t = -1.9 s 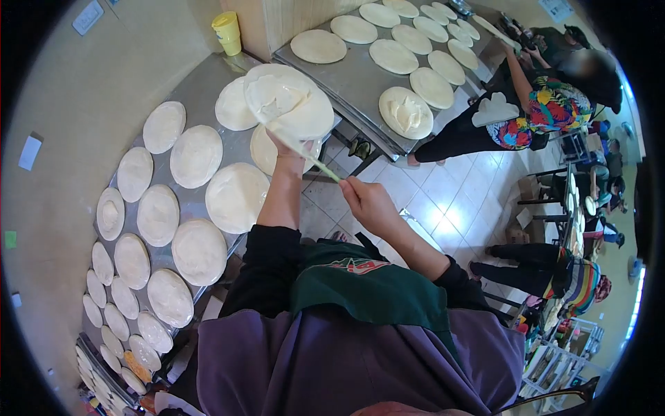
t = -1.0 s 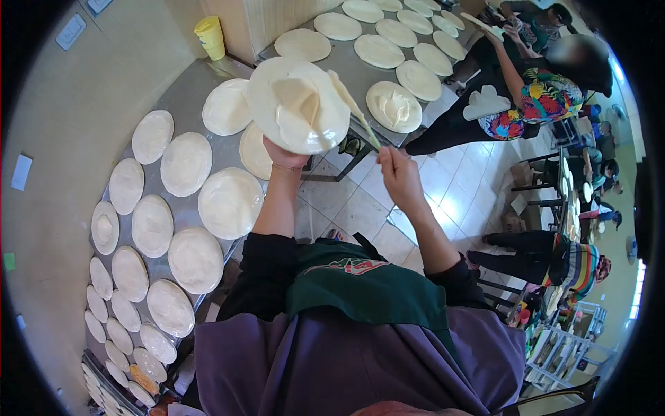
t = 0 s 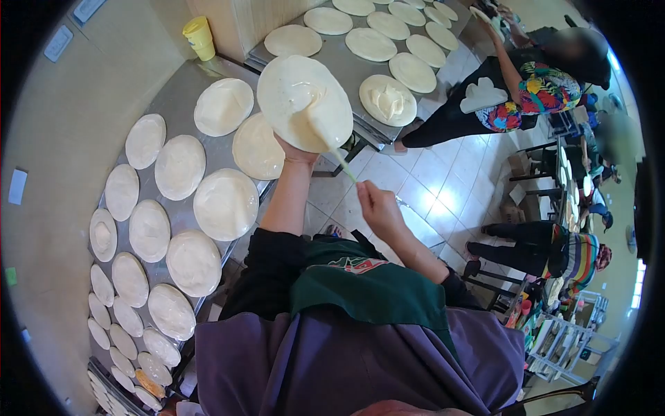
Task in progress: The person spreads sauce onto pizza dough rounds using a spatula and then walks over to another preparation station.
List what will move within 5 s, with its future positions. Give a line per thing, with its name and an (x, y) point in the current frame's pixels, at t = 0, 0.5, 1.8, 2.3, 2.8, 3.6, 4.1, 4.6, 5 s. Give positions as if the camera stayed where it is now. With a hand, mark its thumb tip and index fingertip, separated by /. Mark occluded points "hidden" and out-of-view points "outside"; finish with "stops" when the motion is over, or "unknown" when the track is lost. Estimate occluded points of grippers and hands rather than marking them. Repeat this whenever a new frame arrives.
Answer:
light green spatula: (336, 152) (363, 118) (324, 158) (361, 157) (373, 107) (419, 122) (424, 152) (403, 110) (362, 148)
pizza dough round with white sauce: (304, 104) (318, 102) (329, 123) (324, 127) (297, 101) hidden hidden (344, 102) (350, 119)
left hand: (271, 115)/(295, 92) (280, 111)/(302, 90) (298, 115)/(324, 103) (289, 128)/(307, 110) (261, 103)/(281, 89) unknown
right hand: (359, 188)/(364, 197) (381, 145)/(382, 152) (351, 181)/(348, 201) (380, 175)/(377, 199) (387, 125)/(379, 141) (424, 137)/(426, 145) (432, 170)/(434, 177) (426, 139)/(421, 147) (400, 159)/(404, 160)

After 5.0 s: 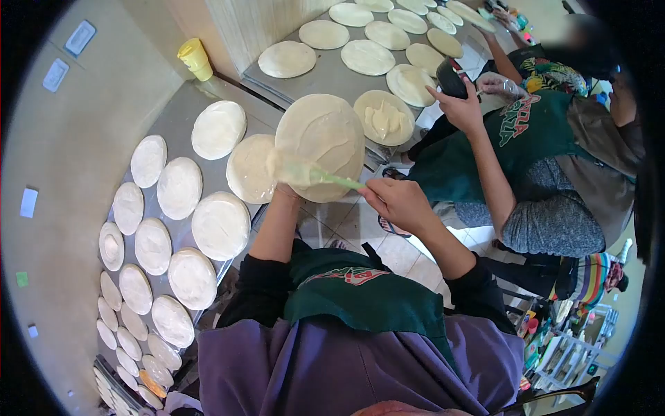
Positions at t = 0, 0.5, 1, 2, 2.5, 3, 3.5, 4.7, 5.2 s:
light green spatula: (327, 178) (322, 195) (365, 138) (367, 131) (374, 175) (374, 172) (375, 190) (315, 267) (314, 267)
pizza dough round with white sauce: (319, 147) (318, 156) (300, 157) hidden hidden hidden hidden (240, 212) (220, 223)
left hand: (285, 136)/(313, 118) (281, 137)/(315, 126) (259, 154)/(287, 133) unknown
right hand: (367, 188)/(375, 188) (366, 206)/(378, 200) (390, 174)/(389, 184) (402, 160)/(406, 165) (408, 196)/(411, 204) (399, 196)/(402, 197) (397, 220)/(398, 220) (351, 287)/(357, 285) (343, 286)/(343, 302)

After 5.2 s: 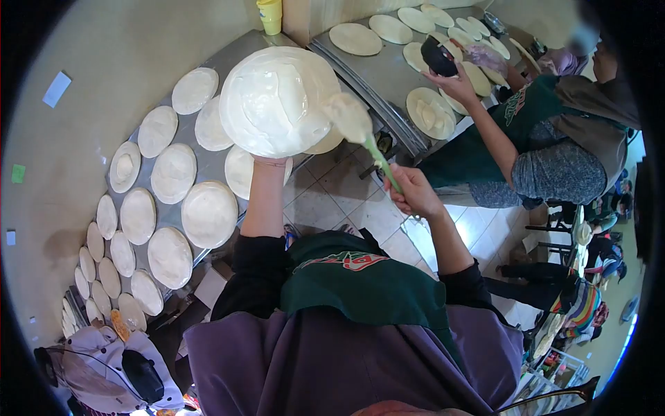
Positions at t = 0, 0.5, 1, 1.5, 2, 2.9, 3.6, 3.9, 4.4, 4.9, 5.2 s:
light green spatula: (371, 146) (329, 179) (340, 181) (363, 153) (302, 169) (287, 129) (250, 113) (227, 148) (245, 117) (277, 82) (246, 89)
pizza dough round with white sauce: (297, 94) (279, 96) (260, 99) hidden hidden (243, 106) (238, 111) (236, 106) (243, 85) (232, 68) (241, 72)
right hand: (395, 166)/(389, 191) (359, 200)/(363, 196) (372, 206)/(376, 204) (389, 183)/(397, 179) (326, 198)/(332, 201) (302, 164)/(309, 172) (264, 141)/(275, 147) (250, 161)/(261, 162) (272, 127)/(280, 129) (297, 93)/(304, 101) (272, 94)/(280, 102)

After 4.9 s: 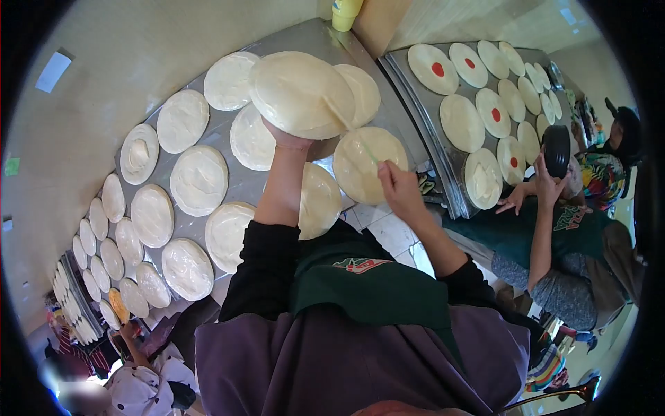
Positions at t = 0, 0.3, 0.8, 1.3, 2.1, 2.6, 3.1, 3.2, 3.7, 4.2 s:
light green spatula: (359, 140) (325, 148) (338, 108) (390, 124) (409, 149) (367, 156) (274, 160) (268, 164) (311, 171) (285, 173)
pizza dough round with white sauce: (301, 95) (307, 96) (325, 98) (292, 73) (300, 48) stops
pizza dough round with thick white sauce: (139, 154) (139, 154) (139, 154) (139, 154) (139, 154) (139, 154) (139, 154) (139, 154) (143, 152) (120, 168)
left hand: (262, 95)/(288, 70) (275, 90)/(299, 72) (289, 79)/(321, 68) (257, 65)/(276, 48) (273, 59)/(280, 47) (262, 59)/(277, 65) (128, 171)/(133, 165) (117, 175)/(122, 171) (122, 164)/(125, 168) (97, 165)/(103, 158)
right hand: (380, 167)/(384, 176) (359, 174)/(363, 181) (380, 113)/(389, 117) (420, 145)/(422, 165) (424, 166)/(418, 186) (382, 175)/(376, 200) (289, 188)/(282, 215) (283, 190)/(275, 216) (320, 204)/(299, 227) (298, 206)/(283, 229)

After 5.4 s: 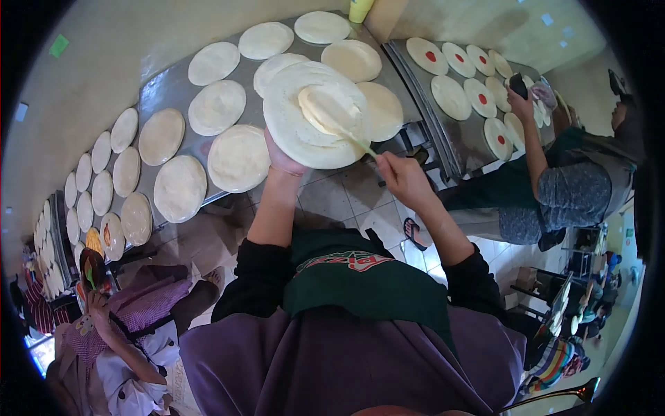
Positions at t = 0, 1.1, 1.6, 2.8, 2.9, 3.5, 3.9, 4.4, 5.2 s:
light green spatula: (349, 134) (380, 122) (378, 129) (385, 116) (408, 104) (384, 117) (354, 131) (362, 140) (365, 125)
pizza dough round with thick white sauce: (317, 114) (319, 91) (331, 80) (357, 79) (361, 78) (352, 86) (349, 89) (340, 84) (326, 76)
left hand: (275, 108)/(301, 90) (283, 86)/(310, 67) (309, 79)/(327, 63) (334, 84)/(357, 69) (332, 77)/(354, 61) (314, 83)/(339, 65) (315, 83)/(341, 69) (306, 74)/(327, 61) unknown
right hand: (381, 159)/(386, 165) (407, 144)/(410, 150) (408, 153)/(412, 159) (410, 142)/(413, 147) (422, 124)/(423, 132) (399, 132)/(402, 139) (386, 151)/(392, 154) (394, 156)/(400, 159) (391, 157)/(396, 164)

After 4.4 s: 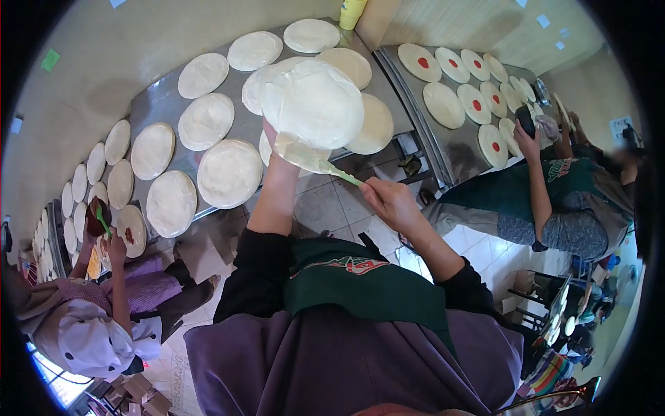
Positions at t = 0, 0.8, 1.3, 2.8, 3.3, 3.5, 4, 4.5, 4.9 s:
light green spatula: (330, 170) (335, 151) (353, 144) (313, 170) (323, 148) (298, 182) (294, 181) (305, 177) (323, 177)
pizza dough round with thick white sauce: (312, 104) (297, 97) (287, 93) (286, 110) (290, 112) (289, 115) (287, 113) (277, 110) (266, 109)
right hand: (364, 187)/(373, 189) (362, 186)/(370, 192) (377, 176)/(384, 184) (343, 202)/(349, 208) (351, 182)/(357, 189) (336, 201)/(344, 204) (330, 201)/(340, 203) (340, 201)/(349, 205) (348, 205)/(354, 208)

